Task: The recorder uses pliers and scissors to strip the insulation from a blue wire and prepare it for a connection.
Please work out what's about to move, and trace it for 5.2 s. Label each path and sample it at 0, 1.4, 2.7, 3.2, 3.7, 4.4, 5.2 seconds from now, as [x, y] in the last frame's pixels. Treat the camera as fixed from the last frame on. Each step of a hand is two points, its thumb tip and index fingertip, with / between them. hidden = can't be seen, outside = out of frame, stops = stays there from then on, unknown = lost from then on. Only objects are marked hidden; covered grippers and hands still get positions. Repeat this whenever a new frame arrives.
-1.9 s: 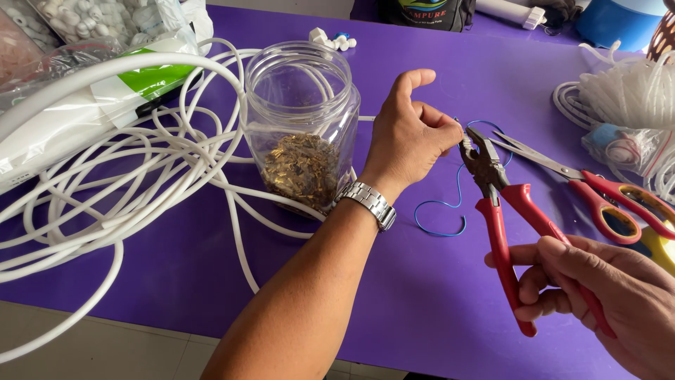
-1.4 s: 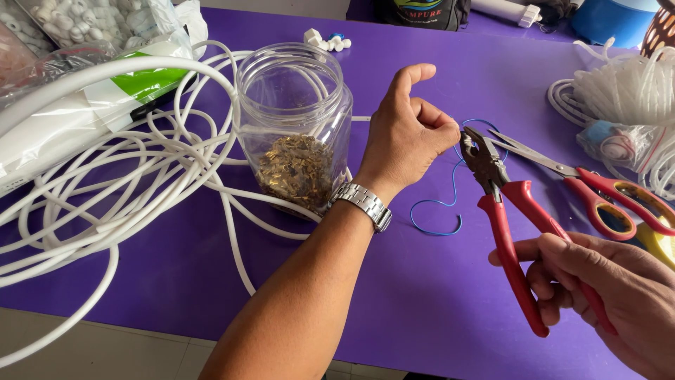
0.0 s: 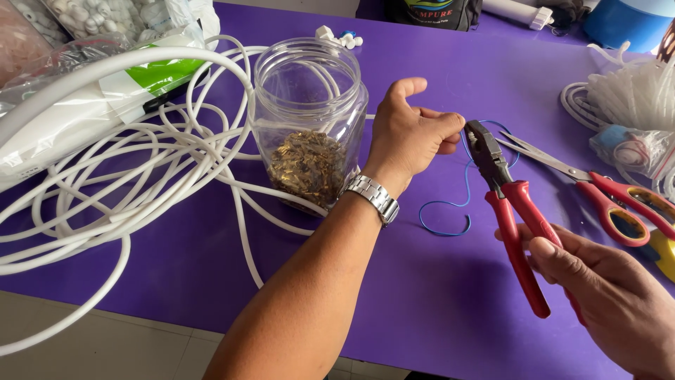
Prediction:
red-handled pliers: [504, 190] [514, 193] [523, 189] stops
thin blue wire with metal tip: [467, 185] [479, 184] [489, 179] [494, 177] [494, 176] [491, 178] [487, 175]
left hand: [459, 118]/[425, 84] [465, 116]/[464, 127] [466, 113]/[472, 132] [467, 109]/[474, 128] [469, 107]/[477, 127] stops
right hand: [541, 249]/[513, 239] [543, 242]/[519, 249] [558, 249]/[535, 242] [538, 242]/[524, 232] [545, 240]/[528, 232] [537, 243]/[533, 224] [544, 237]/[521, 223]

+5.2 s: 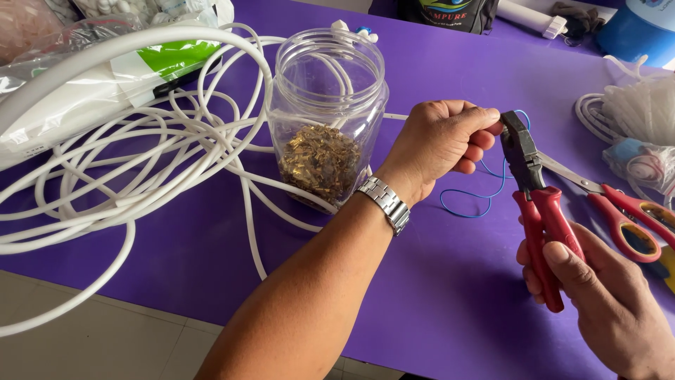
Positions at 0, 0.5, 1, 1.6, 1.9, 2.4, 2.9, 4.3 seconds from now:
red-handled pliers: [535, 191] [518, 196] [529, 198] [527, 196] [527, 197] [530, 205] stops
thin blue wire with metal tip: [503, 179] [491, 184] [497, 179] [495, 177] [495, 177] [488, 180] [484, 180] [500, 180]
left hand: [494, 110]/[496, 132] [493, 118]/[493, 136] [493, 114]/[492, 133] [495, 117]/[491, 137] [495, 116]/[492, 136] [495, 125]/[483, 143] [492, 125]/[479, 140] [496, 120]/[490, 140]
right hand: [556, 246]/[532, 230] [537, 264]/[534, 256] [547, 273]/[526, 243] [540, 274]/[526, 241] [536, 273]/[521, 244] [560, 290]/[549, 257] [567, 282]/[560, 271] [530, 291]/[525, 265]

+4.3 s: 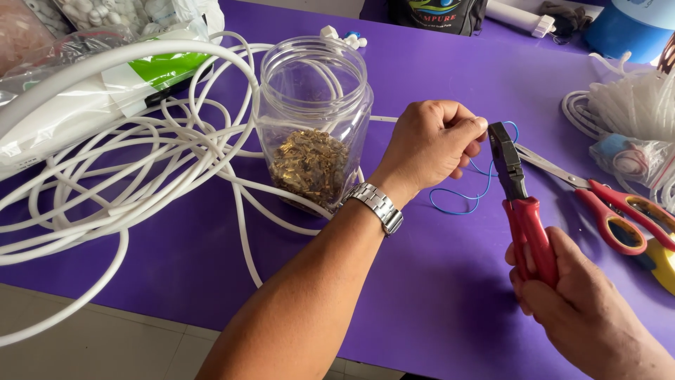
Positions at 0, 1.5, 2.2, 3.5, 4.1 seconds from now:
red-handled pliers: [519, 199] [524, 200] [509, 194] [506, 191] [514, 193]
thin blue wire with metal tip: [489, 177] [481, 176] [477, 177] [476, 181] [479, 185]
left hand: [484, 119]/[478, 138] [474, 112]/[469, 133] [471, 112]/[463, 133] [472, 121]/[463, 142] [473, 119]/[465, 144]
right hand: [526, 286]/[520, 260] [543, 271]/[525, 238] [540, 259]/[522, 236] [537, 251]/[523, 241] [528, 258]/[538, 249]

